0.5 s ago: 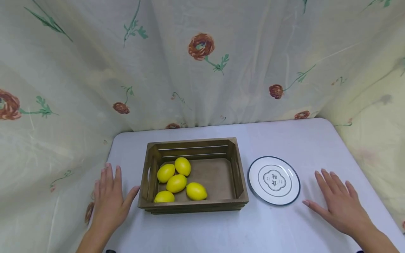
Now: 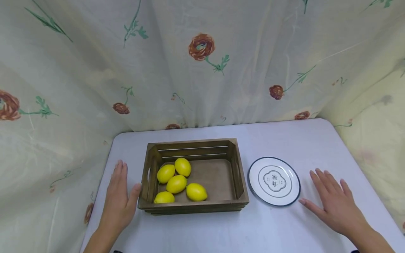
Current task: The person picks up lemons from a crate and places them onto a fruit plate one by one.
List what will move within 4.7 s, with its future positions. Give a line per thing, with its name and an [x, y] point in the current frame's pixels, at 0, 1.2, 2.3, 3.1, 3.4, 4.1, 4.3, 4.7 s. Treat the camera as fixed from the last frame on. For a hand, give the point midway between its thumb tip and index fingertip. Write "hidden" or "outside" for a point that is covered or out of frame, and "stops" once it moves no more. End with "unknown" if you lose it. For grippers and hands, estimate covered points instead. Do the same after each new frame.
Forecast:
left hand: [143, 169] [166, 181] [166, 180] unknown
right hand: [304, 182] [278, 171] [225, 170] [193, 176] [189, 183] [192, 186] [196, 187] [198, 186]

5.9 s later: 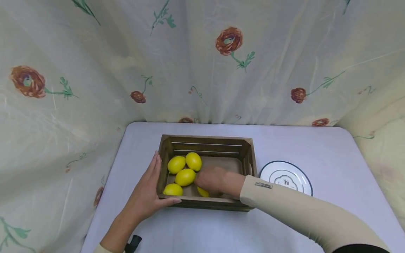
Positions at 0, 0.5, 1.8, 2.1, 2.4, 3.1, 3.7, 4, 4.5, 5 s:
yellow lemon: [206, 189] [208, 187] [214, 175] [221, 173] [237, 168] [275, 165] [293, 180] [296, 184] [302, 185] [303, 186]
right hand: [212, 184] [212, 185] [216, 172] [224, 170] [238, 167] [273, 163] [289, 175] [294, 180] [299, 182] [299, 181]

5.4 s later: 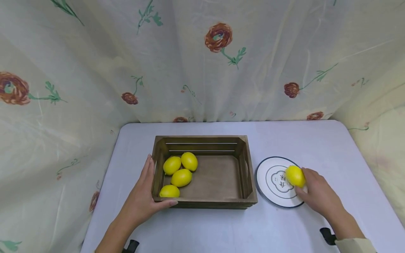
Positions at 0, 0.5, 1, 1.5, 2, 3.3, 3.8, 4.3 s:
right hand: [297, 176] [294, 176] [294, 175] [295, 173] [288, 157] [185, 168] [185, 174] [188, 175]

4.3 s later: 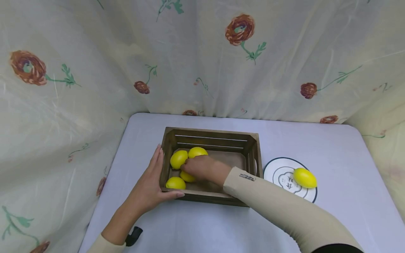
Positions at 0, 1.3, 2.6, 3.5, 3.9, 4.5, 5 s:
yellow lemon: [189, 174] [192, 176] [208, 164] [250, 169] [267, 172] [287, 178] [298, 188]
right hand: [195, 170] [201, 173] [215, 164] [250, 167] [266, 171] [285, 176] [295, 184]

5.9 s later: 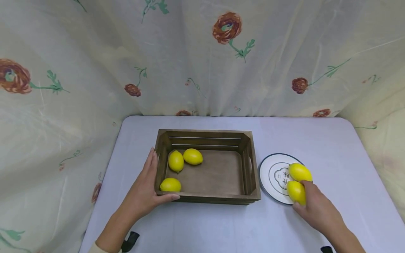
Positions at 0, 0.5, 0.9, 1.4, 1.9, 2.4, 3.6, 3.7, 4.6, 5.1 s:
yellow lemon: [193, 157] [193, 157] [193, 157] [193, 157] [193, 157] [193, 157] [193, 157] [193, 157] [194, 163] [194, 168]
right hand: [297, 189] [297, 188] [296, 188] [296, 190] [298, 180] [293, 159] [200, 158] [197, 159] [195, 158] [196, 165]

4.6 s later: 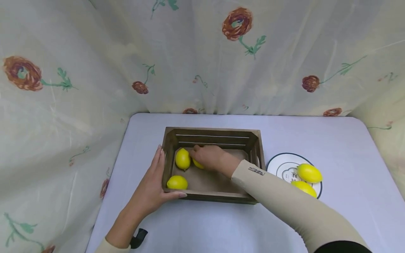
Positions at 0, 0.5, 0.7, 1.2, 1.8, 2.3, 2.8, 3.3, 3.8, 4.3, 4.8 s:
yellow lemon: [201, 161] [200, 167] [201, 167] [202, 167] [205, 167] [205, 165] [213, 166] [234, 169] [273, 166] [292, 157] [294, 158]
right hand: [202, 156] [203, 163] [202, 164] [203, 165] [207, 163] [208, 164] [214, 164] [232, 168] [269, 164] [286, 156] [288, 155]

